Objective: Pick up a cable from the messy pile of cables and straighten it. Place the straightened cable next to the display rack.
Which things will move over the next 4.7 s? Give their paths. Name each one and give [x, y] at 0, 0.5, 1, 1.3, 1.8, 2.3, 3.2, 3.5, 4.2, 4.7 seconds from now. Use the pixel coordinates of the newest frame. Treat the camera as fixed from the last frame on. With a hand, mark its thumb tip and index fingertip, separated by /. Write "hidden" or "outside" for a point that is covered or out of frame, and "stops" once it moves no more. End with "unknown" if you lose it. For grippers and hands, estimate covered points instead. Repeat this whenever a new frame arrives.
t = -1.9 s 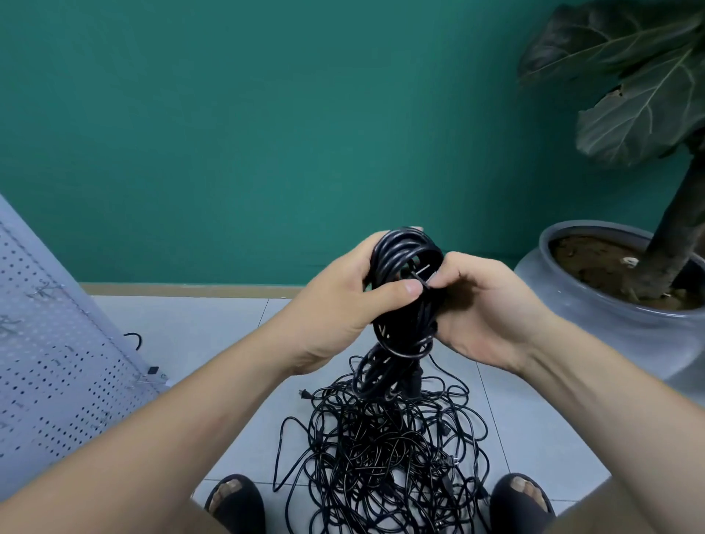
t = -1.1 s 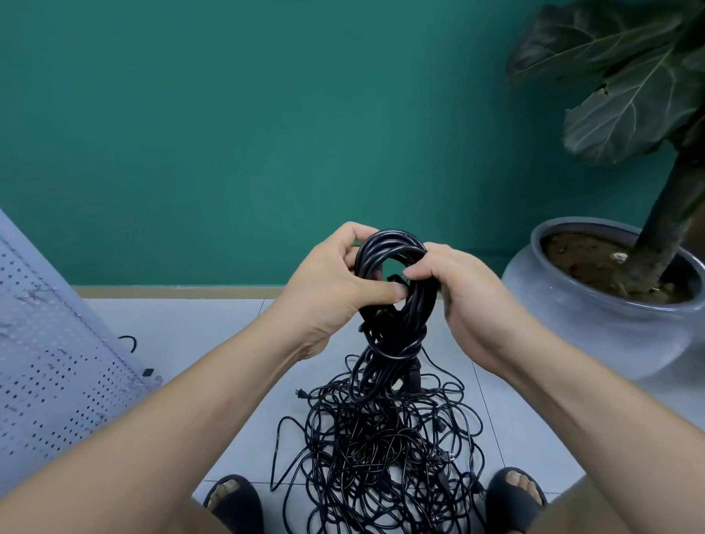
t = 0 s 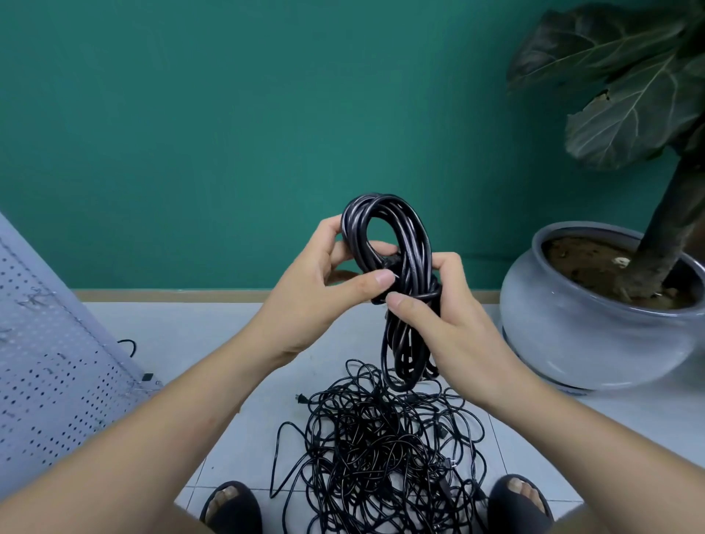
bundled black power cable: [402, 284] [407, 281] [411, 273] [397, 288] [243, 339] [200, 393] [196, 430] [205, 423] stops
left hand: [385, 276]/[372, 232] [385, 286]/[390, 255] [397, 280]/[403, 266] [378, 277]/[376, 327] [222, 313]/[237, 342] [200, 398]/[210, 405] [198, 436]/[197, 452] [204, 425]/[189, 447] [280, 404]/[277, 409] [361, 438]/[359, 433]
right hand: [395, 294]/[408, 274] [400, 289]/[408, 263] [406, 281]/[420, 265] [392, 297]/[402, 285] [225, 364]/[243, 319] [204, 410]/[202, 375] [209, 437]/[202, 416] [218, 424]/[217, 408] [300, 400]/[296, 399] [386, 431]/[380, 433]

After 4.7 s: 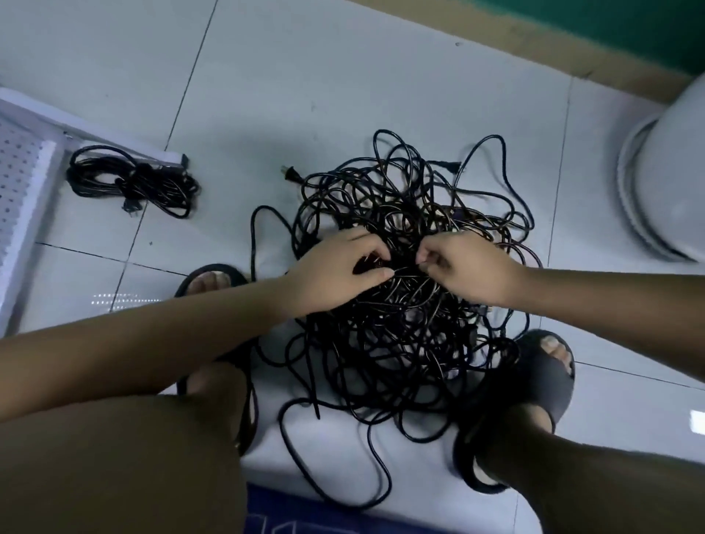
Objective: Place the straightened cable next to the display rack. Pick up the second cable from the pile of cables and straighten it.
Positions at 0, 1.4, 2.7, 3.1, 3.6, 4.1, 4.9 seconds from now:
left hand: [391, 273]/[387, 261] [379, 299]/[370, 291] [594, 304]/[587, 313] unknown
right hand: [430, 267]/[419, 268] [399, 326]/[411, 315] unknown

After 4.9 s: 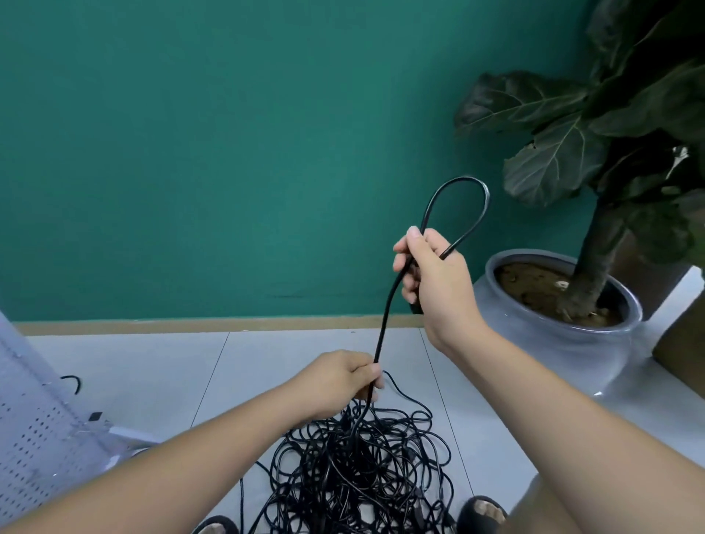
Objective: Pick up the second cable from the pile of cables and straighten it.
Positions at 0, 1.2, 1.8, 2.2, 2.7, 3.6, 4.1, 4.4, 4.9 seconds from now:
long black power cable: [424, 248] [378, 285] [385, 295] [385, 302] [379, 307] [353, 309] [347, 313] [345, 324] [344, 317]
left hand: [373, 366]/[376, 389] [346, 324]/[324, 334] [327, 250]/[324, 274] [351, 243]/[352, 275] [363, 243]/[335, 285] [334, 229]/[339, 267] [325, 226]/[333, 260] [347, 237]/[338, 243] [331, 259]/[334, 246]
right hand: [411, 233]/[400, 254] [375, 303]/[350, 307] [361, 328]/[346, 323] [360, 323]/[336, 324] [331, 323]/[322, 314] [318, 334]/[313, 348] [301, 330]/[307, 344] [310, 345]/[305, 348] [313, 330]/[323, 351]

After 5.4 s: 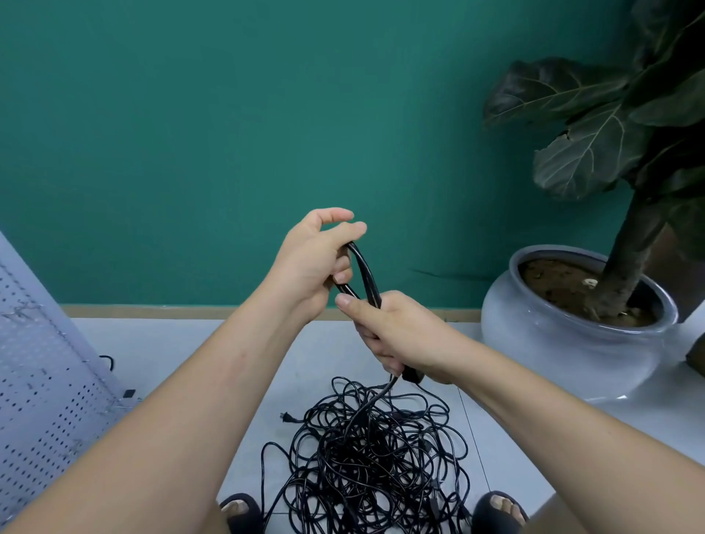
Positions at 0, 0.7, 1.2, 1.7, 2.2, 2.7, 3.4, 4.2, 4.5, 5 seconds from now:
long black power cable: [371, 299] [464, 249] [478, 242] [400, 299] [388, 307] [380, 309] [357, 313] [372, 299] [429, 261] [482, 245]
left hand: [360, 231]/[349, 223] [414, 362]/[423, 376] [440, 377]/[427, 406] [405, 315]/[382, 312] [376, 274]/[362, 276] [348, 232]/[346, 229] [360, 232]/[336, 241] [330, 223]/[348, 246] [393, 316]/[408, 345] [427, 398]/[415, 410]
right hand: [341, 297]/[383, 328] [447, 225]/[452, 268] [460, 222]/[470, 267] [391, 269]/[411, 327] [362, 321]/[390, 335] [358, 322]/[380, 344] [323, 327]/[350, 346] [350, 300]/[359, 331] [402, 255]/[404, 287] [463, 222]/[450, 268]

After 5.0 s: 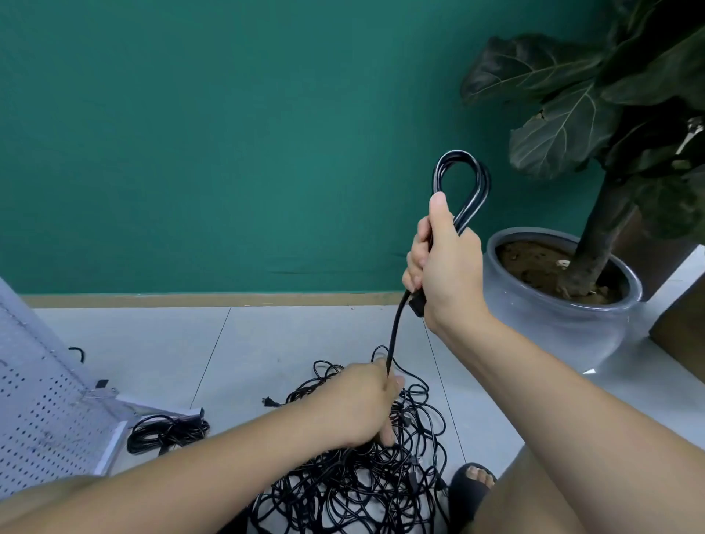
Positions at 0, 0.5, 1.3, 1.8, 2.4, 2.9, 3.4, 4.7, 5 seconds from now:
long black power cable: [454, 224] [418, 227] [367, 280] [370, 280] [354, 286] [359, 277] [419, 232] [385, 271] [387, 277]
left hand: [400, 376]/[389, 388] [411, 322]/[394, 337] [345, 223]/[329, 225] [342, 217]/[341, 219] [340, 207]/[327, 213] [337, 185]/[333, 203] [370, 321]/[389, 342] [370, 250]/[336, 264] [369, 236]/[324, 251]
right hand: [434, 199]/[421, 246] [399, 215]/[420, 259] [338, 294]/[371, 308] [350, 294]/[378, 308] [316, 302]/[337, 321] [328, 284]/[351, 310] [383, 236]/[402, 270] [386, 227]/[380, 291] [354, 291]/[383, 302]

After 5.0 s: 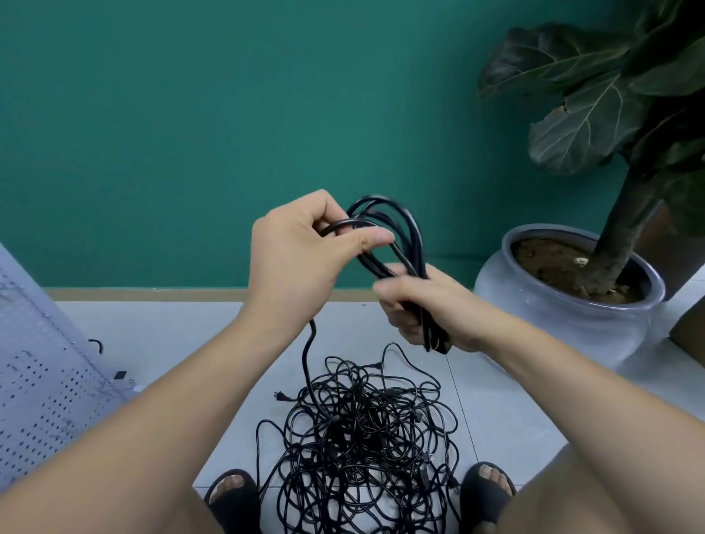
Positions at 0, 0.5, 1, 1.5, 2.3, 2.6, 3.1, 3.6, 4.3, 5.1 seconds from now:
long black power cable: [408, 273] [394, 280] [375, 295] [362, 299] [369, 296] [417, 255] [470, 230] [405, 267] [381, 288] [376, 293]
left hand: [390, 231]/[344, 246] [373, 216]/[333, 202] [367, 214]/[343, 225] [350, 231]/[340, 222] [365, 207]/[350, 213] [385, 273]/[400, 293] [427, 389]/[436, 406] [399, 269]/[393, 270] [382, 247]/[354, 248] [370, 215]/[353, 227]
right hand: [373, 287]/[402, 298] [363, 303]/[392, 309] [338, 319]/[340, 302] [336, 320]/[361, 322] [335, 302]/[335, 318] [381, 251]/[386, 273] [434, 202]/[470, 246] [372, 265]/[398, 291] [347, 297]/[392, 309] [334, 308]/[352, 331]

